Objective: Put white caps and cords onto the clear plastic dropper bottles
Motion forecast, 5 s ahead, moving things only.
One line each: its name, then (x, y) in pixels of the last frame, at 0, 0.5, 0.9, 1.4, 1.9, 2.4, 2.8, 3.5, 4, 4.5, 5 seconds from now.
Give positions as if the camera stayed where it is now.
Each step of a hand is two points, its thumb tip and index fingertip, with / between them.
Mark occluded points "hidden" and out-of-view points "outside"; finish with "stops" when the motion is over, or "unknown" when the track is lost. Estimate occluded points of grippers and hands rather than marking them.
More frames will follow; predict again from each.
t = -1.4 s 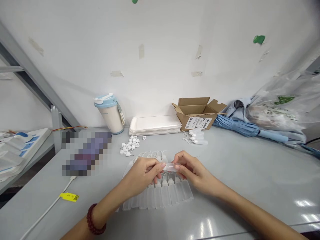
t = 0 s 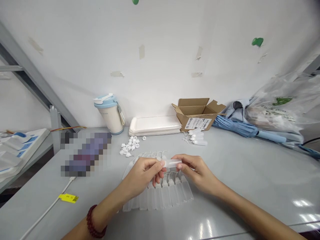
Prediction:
clear plastic dropper bottle: (173, 163) (172, 165) (194, 139) (201, 134) (205, 136) (200, 135) stops
clear plastic dropper bottle: hidden hidden (166, 163) (166, 163) (166, 163) (166, 163) (168, 161) (173, 155) (168, 163) (167, 165) (170, 164)
small white cap: hidden hidden hidden hidden hidden (127, 157) (140, 150) (159, 159) (162, 158) (163, 160) (162, 160)
left hand: (165, 161)/(165, 176) (166, 170)/(167, 175) (138, 151)/(141, 152) (128, 153)/(131, 156) (126, 155)/(128, 154) (125, 158)/(131, 156) (140, 151)/(142, 148) (161, 160)/(159, 156) (163, 158)/(162, 155) (164, 161)/(163, 159) (163, 161)/(162, 156)
right hand: (177, 163)/(171, 166) (177, 160)/(176, 169) (192, 140)/(187, 140) (204, 135)/(200, 132) (204, 135)/(200, 131) (177, 164)/(167, 164) (174, 167)/(167, 167) (176, 165)/(171, 163) (174, 175)/(170, 177) (174, 177)/(170, 181) (177, 162)/(176, 164)

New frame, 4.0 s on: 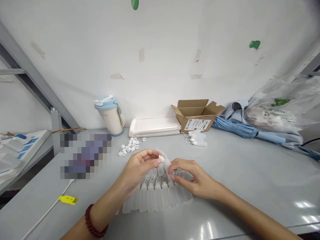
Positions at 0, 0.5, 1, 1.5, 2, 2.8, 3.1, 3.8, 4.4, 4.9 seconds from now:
clear plastic dropper bottle: (167, 164) (167, 166) (170, 165) (169, 167) (171, 169) (172, 168) (172, 168) (173, 169) (171, 164) (171, 164)
small white cap: (161, 159) (162, 161) (161, 161) (160, 161) (162, 162) (162, 163) (162, 164) (163, 168) (163, 165) (162, 165)
left hand: (162, 159)/(161, 156) (164, 162)/(163, 160) (163, 162)/(161, 157) (162, 161)/(159, 159) (162, 163)/(157, 152) (162, 164)/(166, 164) (162, 159)/(161, 174) (164, 163)/(162, 177) (164, 166)/(164, 171) (163, 167)/(165, 168)
right hand: (173, 176)/(169, 178) (173, 179)/(170, 182) (176, 163)/(175, 165) (175, 165)/(174, 164) (176, 163)/(175, 165) (178, 162)/(176, 165) (178, 162)/(176, 166) (179, 158)/(176, 166) (178, 162)/(177, 165) (177, 159)/(180, 168)

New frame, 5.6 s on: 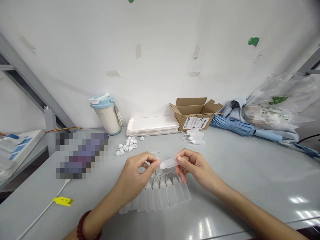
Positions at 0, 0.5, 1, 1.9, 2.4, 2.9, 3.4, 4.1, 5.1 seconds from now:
clear plastic dropper bottle: (170, 163) (169, 164) (171, 162) (171, 164) (172, 164) (172, 165) (172, 162) (171, 167) (199, 132)
small white cap: (162, 165) (160, 167) (163, 164) (163, 167) (164, 168) (164, 168) (165, 164) (164, 170) (191, 132)
left hand: (160, 161)/(160, 167) (166, 170)/(166, 165) (164, 164)/(164, 178) (163, 170)/(163, 179) (166, 169)/(165, 183) (163, 172)/(167, 171) (160, 167)/(163, 171) (166, 172)/(162, 181) (131, 149)/(134, 147)
right hand: (177, 157)/(178, 164) (176, 159)/(178, 166) (178, 157)/(181, 164) (176, 160)/(173, 165) (176, 162)/(171, 162) (176, 160)/(172, 164) (178, 157)/(174, 160) (176, 161)/(173, 165) (202, 132)/(201, 129)

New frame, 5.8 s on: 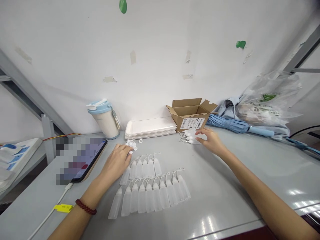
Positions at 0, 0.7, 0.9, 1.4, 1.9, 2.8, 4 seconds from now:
clear plastic dropper bottle: (185, 187) (185, 187) (185, 187) (190, 185) (183, 151) (172, 167) (171, 167)
small white cap: (130, 152) (136, 151) (140, 153) (147, 156) (152, 160) (163, 167) (163, 167)
left hand: (131, 153)/(134, 150) (136, 152)/(138, 148) (140, 154)/(144, 149) (146, 159)/(151, 154) (152, 163)/(154, 160) (164, 165)/(164, 166) (165, 165)/(165, 180)
right hand: (197, 138)/(195, 136) (184, 153)/(183, 156) (181, 172)/(187, 178) (188, 180)/(203, 186) (178, 150)/(184, 155) (173, 169)/(171, 164) (178, 166)/(175, 166)

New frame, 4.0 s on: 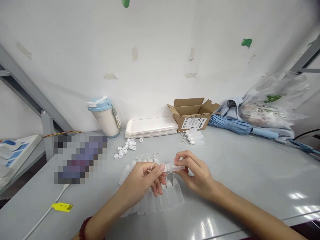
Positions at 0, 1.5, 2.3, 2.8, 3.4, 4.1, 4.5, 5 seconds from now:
small white cap: (163, 167) (164, 168) (164, 170) (165, 171) (164, 172) (164, 174) (166, 175) (167, 173)
left hand: (166, 165)/(166, 181) (166, 171)/(167, 178) (162, 166)/(165, 177) (166, 169)/(170, 170) (168, 171)/(170, 178) (168, 172)/(168, 188) (166, 178)/(167, 185) (168, 172)/(168, 189)
right hand: (179, 167)/(176, 167) (176, 170)/(176, 168) (176, 170)/(176, 171) (177, 171)/(176, 173) (179, 170)/(176, 174) (180, 170)/(177, 175) (175, 175)/(177, 174) (174, 174)/(174, 170)

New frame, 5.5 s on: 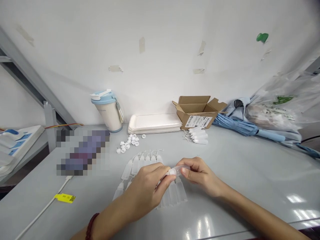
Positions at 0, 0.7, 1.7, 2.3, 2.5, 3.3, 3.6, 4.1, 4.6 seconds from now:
clear plastic dropper bottle: (178, 170) (195, 137) (197, 130) stops
clear plastic dropper bottle: (182, 191) (182, 191) (182, 191) (185, 174) (182, 154) (177, 152) (177, 155) stops
small white cap: (170, 172) (190, 136) hidden hidden hidden hidden hidden hidden hidden
small white cap: hidden hidden (123, 150) (124, 147) (138, 142) (170, 150) (171, 153) stops
left hand: (171, 174)/(166, 187) (117, 150)/(121, 150) (124, 152)/(120, 154) (128, 149)/(122, 154) (143, 145)/(139, 146) (173, 152)/(173, 149) (174, 149)/(172, 152) (175, 155)/(166, 155) (174, 150)/(169, 163)
right hand: (179, 169)/(179, 179) (200, 136)/(195, 135) (197, 160)/(201, 165) (186, 176)/(199, 184) (182, 159)/(190, 166) (177, 155)/(176, 152) (179, 157)/(177, 154) (178, 157)/(179, 155) (181, 156)/(181, 158)

